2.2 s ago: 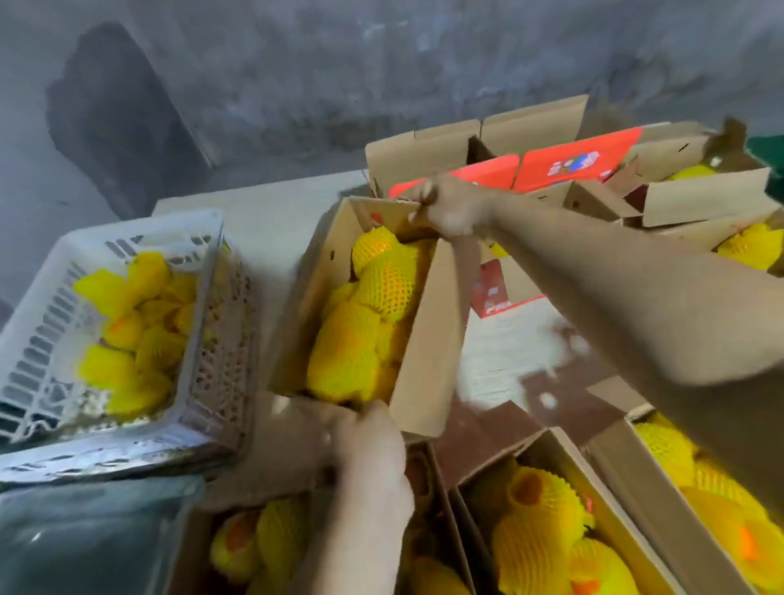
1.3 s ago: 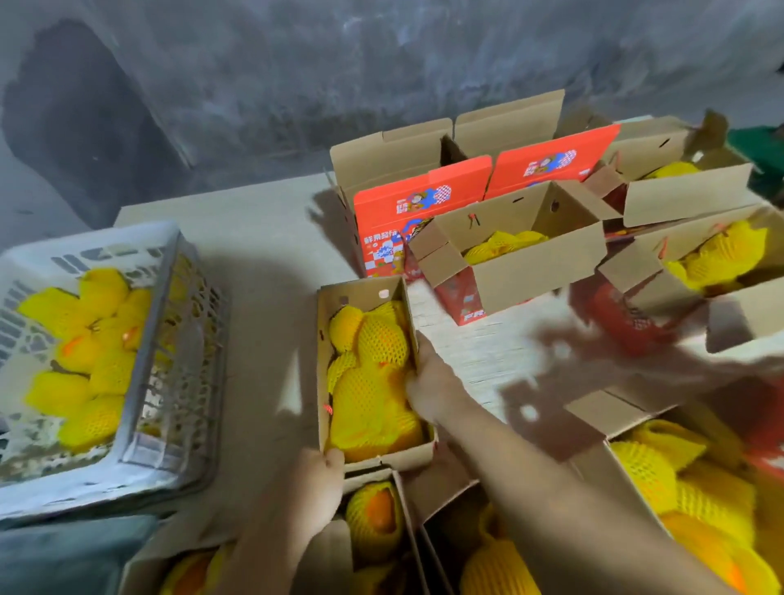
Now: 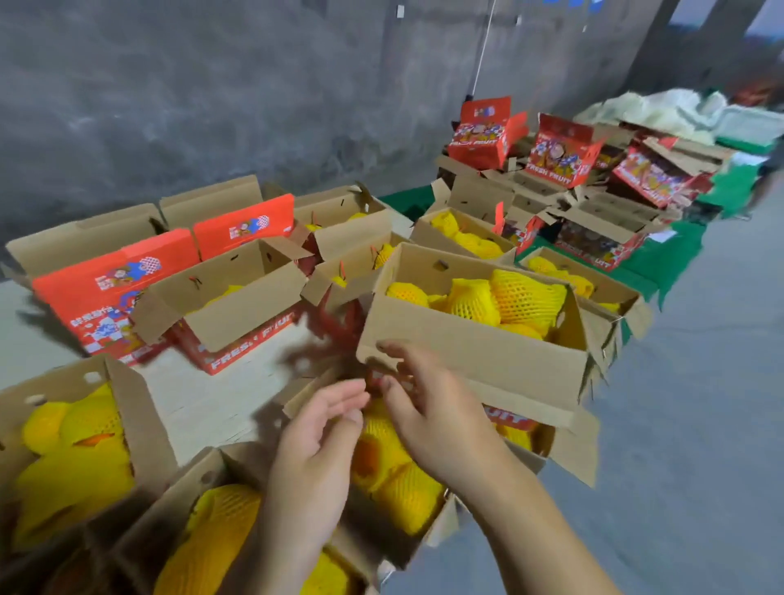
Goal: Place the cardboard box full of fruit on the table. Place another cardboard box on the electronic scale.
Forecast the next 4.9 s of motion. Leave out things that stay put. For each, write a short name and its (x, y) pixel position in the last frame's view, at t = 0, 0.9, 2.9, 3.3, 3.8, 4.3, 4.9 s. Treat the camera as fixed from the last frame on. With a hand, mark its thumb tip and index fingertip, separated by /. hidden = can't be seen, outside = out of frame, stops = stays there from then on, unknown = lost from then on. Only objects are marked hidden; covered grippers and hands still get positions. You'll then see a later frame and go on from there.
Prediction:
cardboard fruit box with red cord handles: (355, 280) (355, 280) (385, 232) (388, 180) (359, 166) outside hidden
left hand: (351, 407)/(368, 382) (533, 224)/(532, 231) (367, 211)/(362, 222) (362, 166)/(350, 158) (309, 182)/(273, 153) unknown
right hand: (383, 378)/(374, 344) (528, 248)/(510, 233) (447, 211)/(442, 217) (472, 157)/(463, 164) (475, 131)/(489, 148) (357, 377)/(443, 491) unknown

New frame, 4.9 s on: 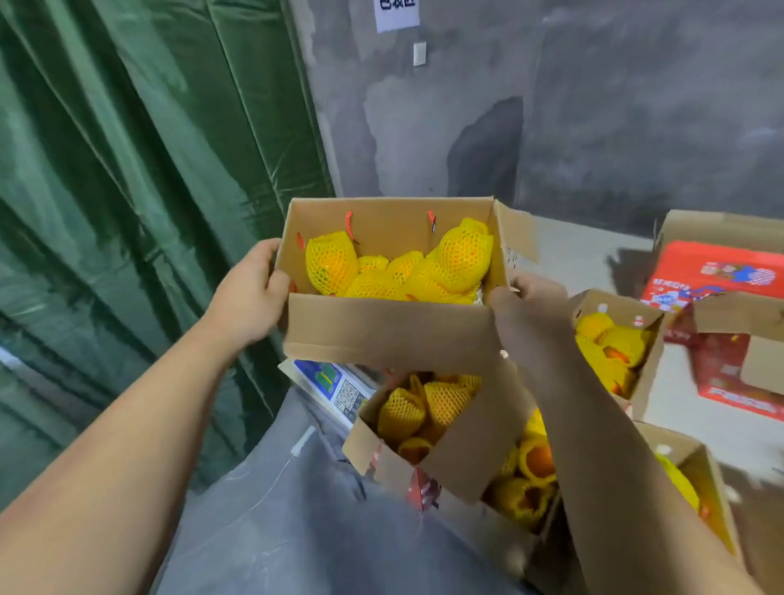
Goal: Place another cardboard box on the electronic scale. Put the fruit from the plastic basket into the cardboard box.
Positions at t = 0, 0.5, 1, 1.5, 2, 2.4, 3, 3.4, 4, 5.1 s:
cardboard fruit box with red cord handles: (394, 282) (350, 284) (366, 306) (373, 306) stops
fruit in yellow foam net: hidden hidden hidden hidden hidden hidden hidden hidden (485, 254) (477, 269)
left hand: (282, 271)/(292, 251) (295, 258)/(300, 254) (316, 265)/(328, 257) (295, 281)/(299, 271) (269, 277)/(277, 273) (269, 270)/(276, 266) (363, 235)/(371, 233) (428, 250)/(432, 252) (458, 284)/(474, 265) (432, 263)/(446, 255)
right hand: (499, 298)/(481, 306) (394, 292)/(391, 277) (390, 320)/(392, 317) (323, 307)/(347, 282) (301, 298)/(302, 283) (298, 289)/(293, 275) (365, 236)/(367, 229) (436, 251)/(447, 245) (460, 276)/(472, 264) (476, 273)/(486, 264)

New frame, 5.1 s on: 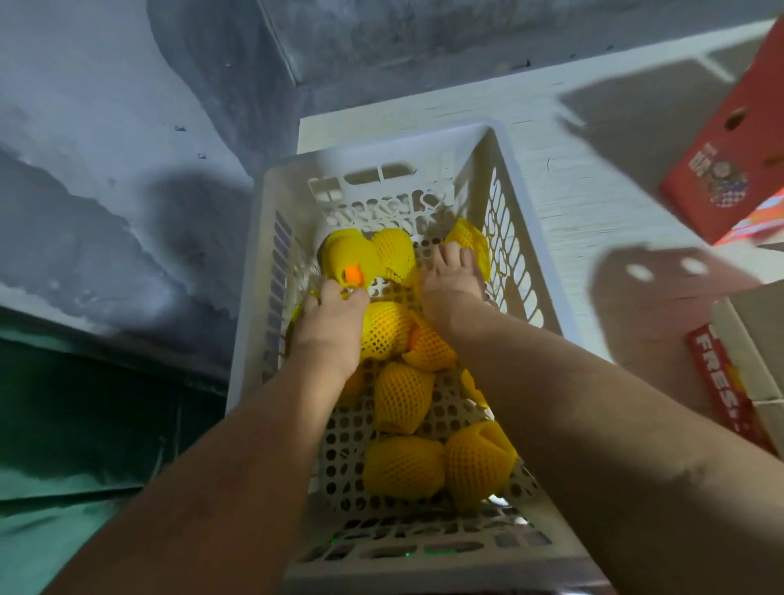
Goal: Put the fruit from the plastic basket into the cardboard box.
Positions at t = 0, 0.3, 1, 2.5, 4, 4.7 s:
fruit in yellow foam net: (312, 321) (328, 361) outside outside stops
fruit in yellow foam net: (431, 282) (395, 294) hidden hidden outside outside
left hand: (350, 339)/(361, 296) (346, 395)/(340, 337) unknown
right hand: (438, 293)/(435, 259) (402, 324)/(396, 269) unknown

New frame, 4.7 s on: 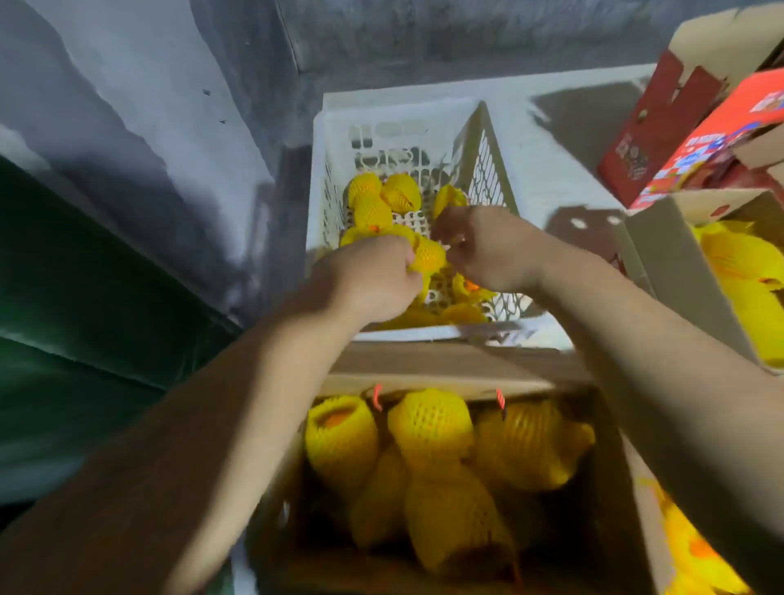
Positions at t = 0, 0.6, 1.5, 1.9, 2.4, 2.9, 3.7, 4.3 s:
fruit in yellow foam net: hidden (416, 303) (283, 441) (335, 528) stops
fruit in yellow foam net: (472, 288) (473, 297) (576, 477) outside outside outside (352, 434) (407, 286)
left hand: (417, 270)/(409, 263) (432, 307)/(410, 272) (280, 563)/(242, 408) outside/(265, 526) outside outside (339, 461)/(247, 322) (398, 240)/(379, 215)
right hand: (454, 252)/(433, 237) (470, 302)/(460, 281) (558, 503)/(551, 428) outside outside outside (311, 426)/(326, 386) (442, 228)/(442, 198)

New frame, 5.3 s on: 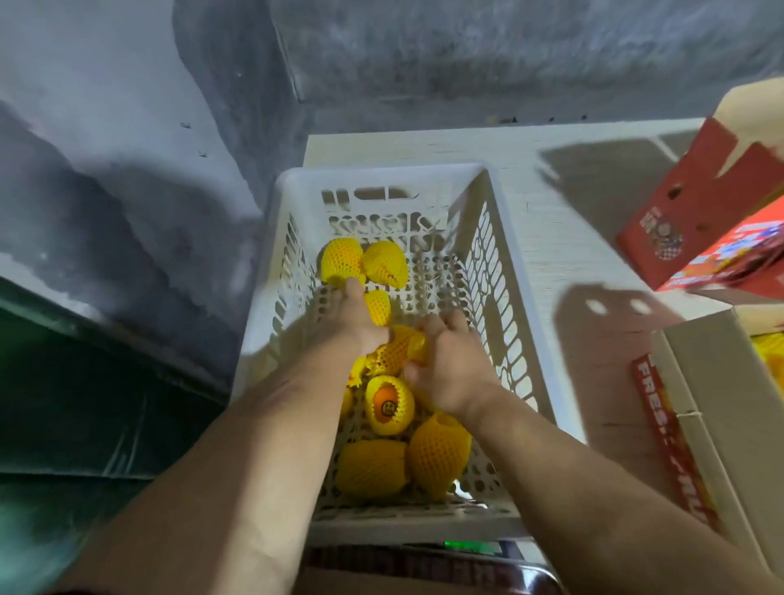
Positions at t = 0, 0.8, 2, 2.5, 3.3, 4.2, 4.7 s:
fruit in yellow foam net: (349, 307) outside hidden hidden hidden outside outside
fruit in yellow foam net: (419, 346) outside outside stops

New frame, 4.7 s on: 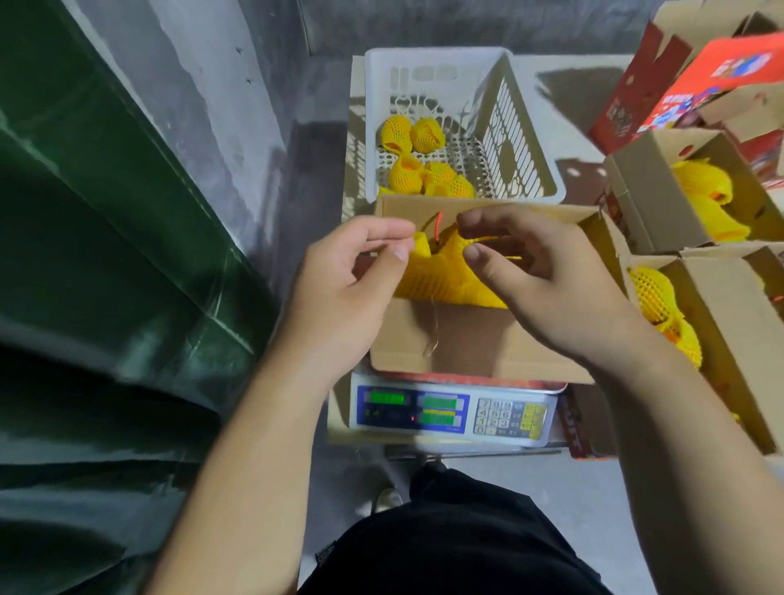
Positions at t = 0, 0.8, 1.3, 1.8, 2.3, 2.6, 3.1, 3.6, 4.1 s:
fruit in yellow foam net: hidden (408, 176) (406, 193) (411, 207) (412, 217) (413, 226) (415, 259) hidden hidden
fruit in yellow foam net: (457, 189) (457, 189) (465, 191) (458, 200) (481, 152) (504, 173) (600, 260) (442, 267) (439, 274)
left hand: (400, 245)/(416, 226) (434, 199)/(422, 209) (419, 200)/(413, 173) (413, 218)/(414, 190) unknown
right hand: (470, 248)/(460, 227) (456, 216)/(435, 193) (467, 223)/(445, 171) (463, 207)/(458, 183) (473, 147)/(479, 139) unknown

